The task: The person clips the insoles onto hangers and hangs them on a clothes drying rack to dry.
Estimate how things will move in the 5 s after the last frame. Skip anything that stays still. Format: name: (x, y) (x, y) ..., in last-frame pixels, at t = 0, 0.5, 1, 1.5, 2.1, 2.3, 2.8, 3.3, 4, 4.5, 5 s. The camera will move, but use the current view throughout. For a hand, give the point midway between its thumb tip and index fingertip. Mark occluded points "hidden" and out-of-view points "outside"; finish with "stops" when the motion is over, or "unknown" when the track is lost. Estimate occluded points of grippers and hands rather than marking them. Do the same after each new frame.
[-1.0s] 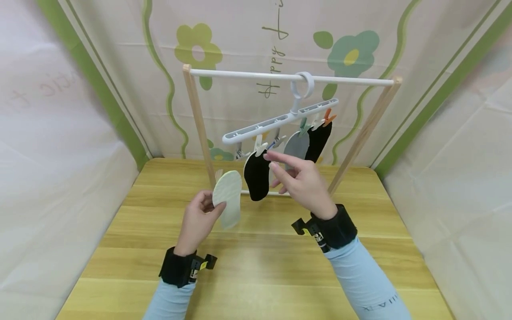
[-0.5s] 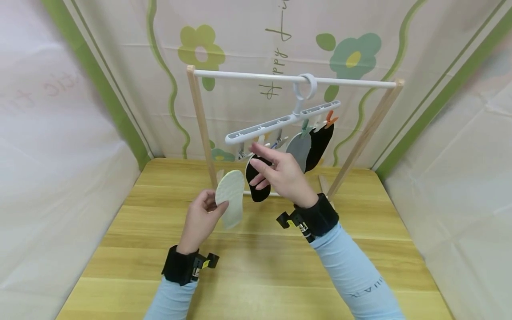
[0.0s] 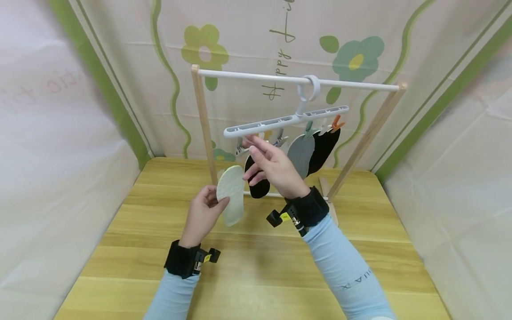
pale cream insole: (231, 195) (230, 191) (231, 192) (233, 193) (234, 192) (235, 192) (236, 191) (238, 188) (241, 186) stops
left hand: (225, 196) (224, 193) (224, 196) (228, 196) (230, 194) (231, 193) (231, 190) stops
right hand: (247, 140) (238, 142) (240, 146) (241, 147) (242, 149) (242, 149) (241, 148) (242, 149) (248, 151) (266, 161) (296, 172)

